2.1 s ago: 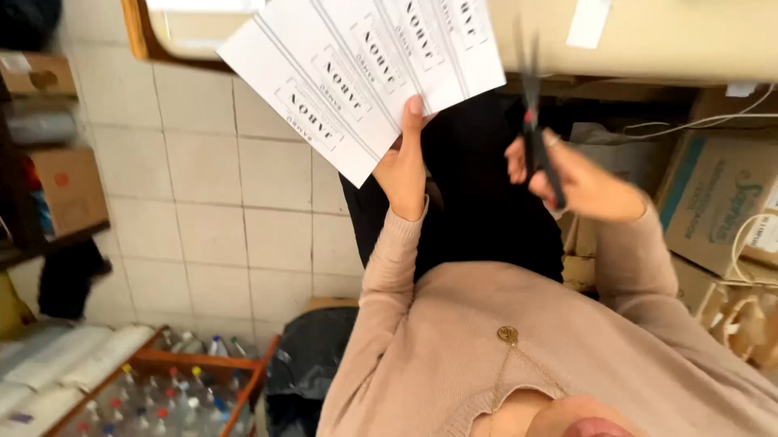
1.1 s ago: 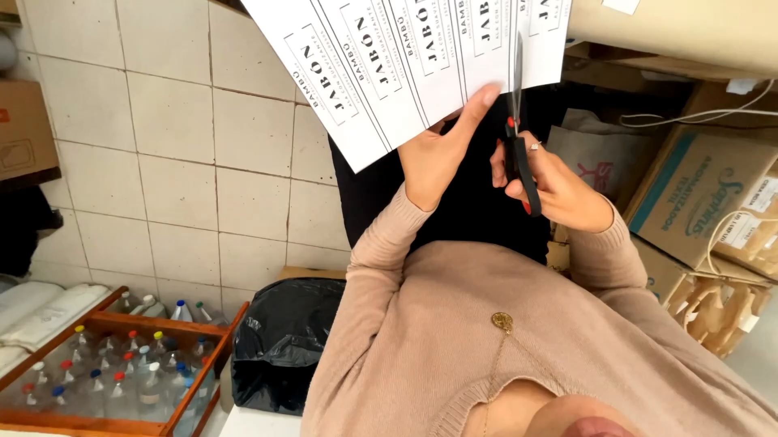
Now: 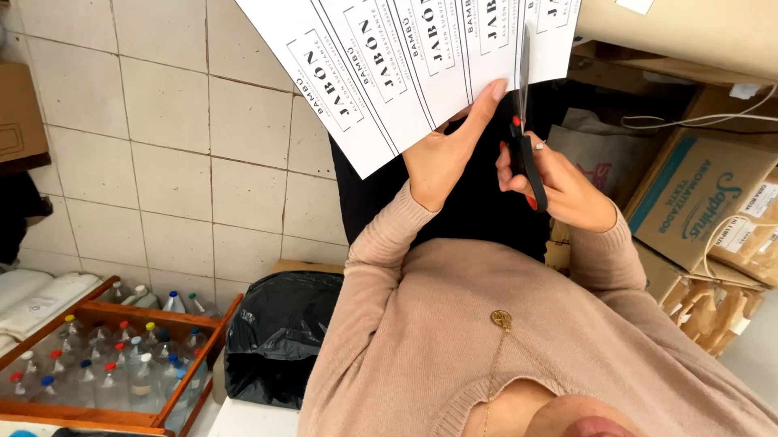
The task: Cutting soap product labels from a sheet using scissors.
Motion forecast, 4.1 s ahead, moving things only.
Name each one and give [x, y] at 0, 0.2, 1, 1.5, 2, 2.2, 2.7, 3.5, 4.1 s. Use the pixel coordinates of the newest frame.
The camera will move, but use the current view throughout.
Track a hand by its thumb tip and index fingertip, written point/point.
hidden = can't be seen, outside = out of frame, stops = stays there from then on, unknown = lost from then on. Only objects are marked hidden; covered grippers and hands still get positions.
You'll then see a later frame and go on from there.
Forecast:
sheet of printed soap labels: [411, 46] [410, 46] [425, 35] [447, 32] [453, 38] [462, 43] [466, 45] [483, 54] outside
black and red scissors: [518, 124] [517, 123] [524, 121] [533, 114] [538, 115] [545, 113] [557, 113] [571, 117] [638, 74]
left hand: [497, 91]/[490, 92] [497, 92]/[490, 91] [455, 81]/[442, 66] [472, 86]/[473, 73] [480, 89]/[484, 86] [486, 96]/[486, 85] [489, 101]/[484, 87] [503, 115]/[495, 97] [551, 81]/[543, 56]
right hand: [508, 182]/[504, 163] [506, 177]/[505, 166] [506, 175]/[509, 166] [512, 169]/[513, 158] [515, 171]/[514, 162] [521, 166]/[518, 154] [528, 167]/[521, 154] [540, 163]/[530, 149] [597, 115]/[574, 97]

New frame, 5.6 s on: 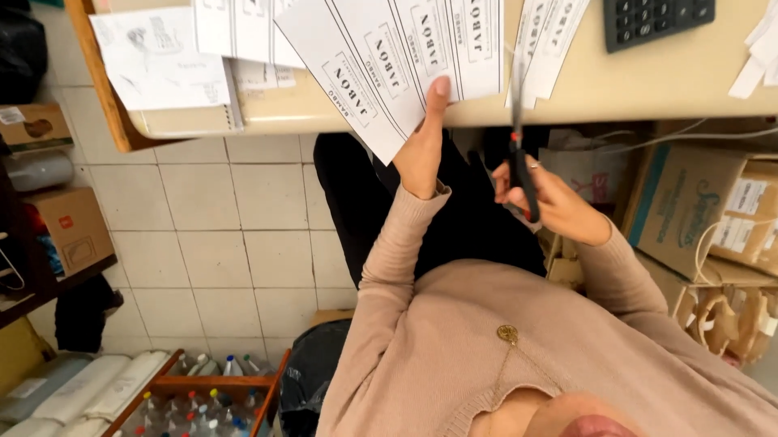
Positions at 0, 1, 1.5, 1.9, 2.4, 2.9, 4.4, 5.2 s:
sheet of printed soap labels: [401, 51] [416, 77] [403, 89] [393, 93] [397, 97] [394, 96] [404, 94] [420, 90]
black and red scissors: [517, 138] [498, 136] [496, 136] [495, 136] [493, 138] [493, 141] [495, 140] [495, 126]
left hand: [444, 84]/[431, 71] [474, 100]/[465, 89] [475, 103]/[476, 113] [472, 105]/[470, 99] [474, 108]/[476, 111] [477, 113]/[473, 106] [478, 113]/[471, 103] [465, 104]/[463, 93]
right hand: [510, 193]/[499, 177] [499, 187]/[491, 178] [496, 186]/[491, 176] [496, 187]/[490, 176] [497, 188]/[490, 177] [495, 190]/[489, 180] [492, 187]/[494, 182] [485, 173]/[484, 167]

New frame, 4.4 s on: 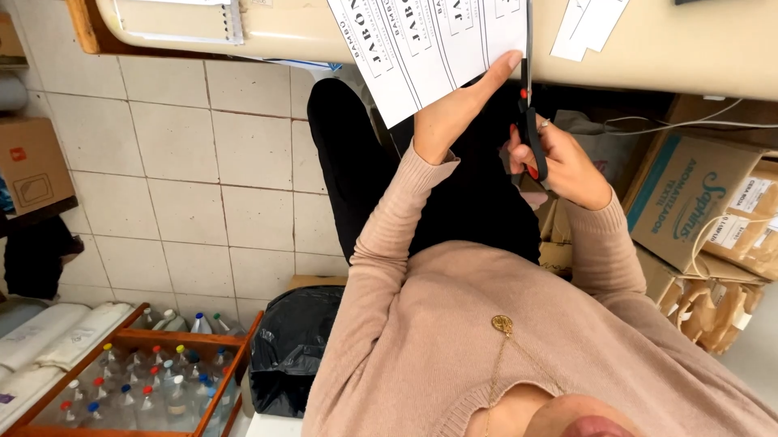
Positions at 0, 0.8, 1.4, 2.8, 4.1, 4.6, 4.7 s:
sheet of printed soap labels: [432, 30] [450, 27] [455, 23] [479, 23] [492, 26] [490, 22] [484, 19]
black and red scissors: [525, 97] [528, 81] [530, 81] [550, 66] [572, 52] [576, 41] [575, 39]
left hand: [515, 60]/[505, 50] [502, 47]/[498, 38] [507, 47]/[502, 39] [520, 55]/[514, 46] [527, 66]/[526, 48] [529, 65]/[527, 45] [527, 63]/[521, 41]
right hand: [515, 150]/[515, 146] [509, 134]/[507, 128] [512, 133]/[509, 137] [526, 109]/[515, 103] [543, 96]/[526, 87] [546, 86]/[534, 92] [544, 86]/[533, 92]

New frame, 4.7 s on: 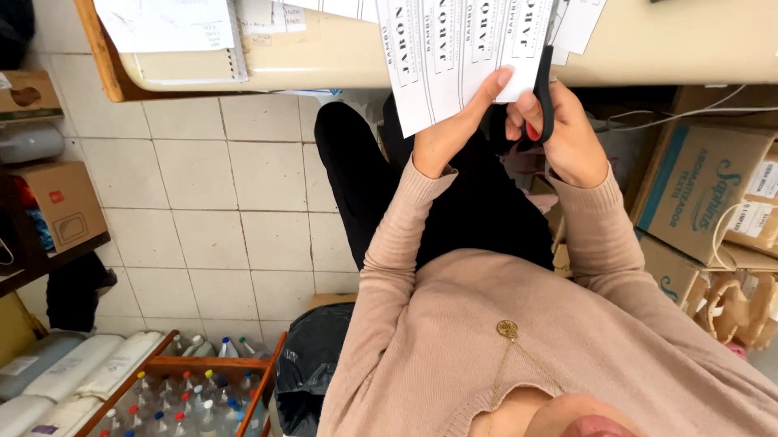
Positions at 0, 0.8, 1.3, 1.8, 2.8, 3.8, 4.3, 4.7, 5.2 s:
sheet of printed soap labels: [459, 39] [428, 28] [444, 35] [432, 38] [421, 40] [437, 35] [461, 26] [458, 28] [466, 30]
black and red scissors: [548, 49] [533, 95] [502, 100] [496, 101] [493, 98] [502, 86] [516, 77] [516, 75] [522, 74]
left hand: [504, 75]/[498, 55] [470, 55]/[468, 37] [476, 58]/[471, 40] [471, 59]/[461, 42] [469, 60]/[457, 41] [478, 59]/[469, 46] [473, 54]/[467, 40] [473, 56]/[468, 43] [479, 58]/[473, 48]
right hand: [523, 96]/[515, 101] [515, 164]/[506, 134] [493, 158]/[492, 138] [490, 160]/[487, 140] [483, 152]/[488, 144] [487, 140]/[490, 133] [496, 129]/[496, 123] [495, 125]/[493, 122] [499, 123]/[494, 121]

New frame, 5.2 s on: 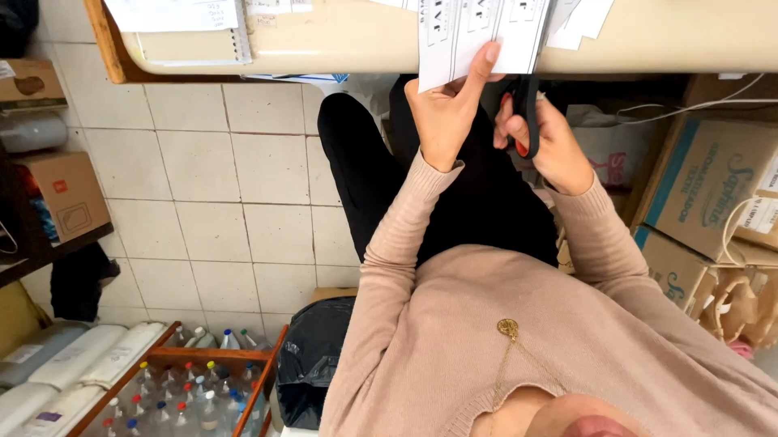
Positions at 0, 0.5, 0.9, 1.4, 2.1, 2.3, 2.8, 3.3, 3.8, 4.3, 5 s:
sheet of printed soap labels: [479, 22] [487, 16] [485, 10] outside outside outside [501, 1] [499, 3] [462, 3] [426, 5] [434, 12]
black and red scissors: [535, 68] [543, 64] [544, 66] [553, 54] [561, 46] [560, 47] [571, 38] [569, 33] outside [588, 56] [680, 17]
cut soap label strip: hidden hidden hidden hidden hidden hidden [591, 3] [591, 3] [562, 13] [548, 33] [610, 13]
left hand: [491, 50]/[485, 40] [499, 50]/[495, 39] [501, 50]/[497, 39] [505, 48]/[500, 35] [507, 56]/[501, 43] [506, 57]/[500, 45] [507, 61]/[498, 46] [506, 62]/[496, 45] [484, 51]/[475, 28] [465, 50]/[458, 25] [465, 52]/[464, 35]
right hand: [509, 118]/[504, 116] [514, 110]/[510, 106] [517, 111]/[510, 99] [524, 106]/[515, 94] [535, 97]/[521, 91] [531, 98]/[520, 96] [542, 90]/[524, 70] [540, 84]/[521, 73] [573, 65]/[551, 75] [541, 98]/[572, 91] [642, 46]/[676, 58]

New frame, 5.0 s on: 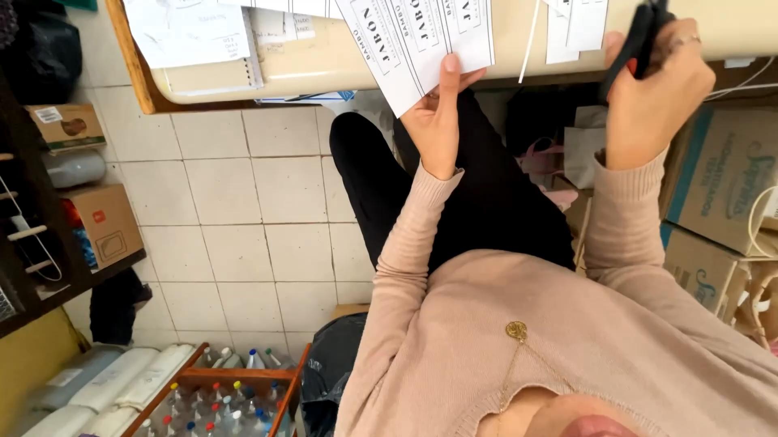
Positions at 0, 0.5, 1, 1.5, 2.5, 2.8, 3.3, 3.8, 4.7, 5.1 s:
sheet of printed soap labels: [419, 30] [354, 47] [413, 7] [425, 16] [423, 26] [422, 26] [421, 28] [421, 28] [422, 29] [432, 25]
black and red scissors: [650, 15] [534, 3] [540, 35] [502, 68] [498, 65] [497, 66] [496, 67] [496, 66] [497, 67] [499, 59]
cut soap label strip: [590, 17] [599, 2] [561, 9] stops
left hand: [450, 63]/[449, 48] [409, 75]/[399, 56] [448, 30]/[439, 11] [455, 29]/[469, 23] [453, 33]/[460, 18] [449, 33]/[459, 20] [449, 36]/[458, 21] [450, 35]/[457, 20] [449, 36]/[457, 21] [458, 36]/[467, 24]
right hand: [618, 45]/[652, 52] [520, 24]/[545, 20] [518, 110]/[509, 89] [495, 126]/[500, 118] [498, 124]/[491, 109] [496, 123]/[491, 110] [490, 123]/[491, 114] [493, 124]/[492, 111] [489, 122]/[498, 118] [489, 115]/[496, 115]

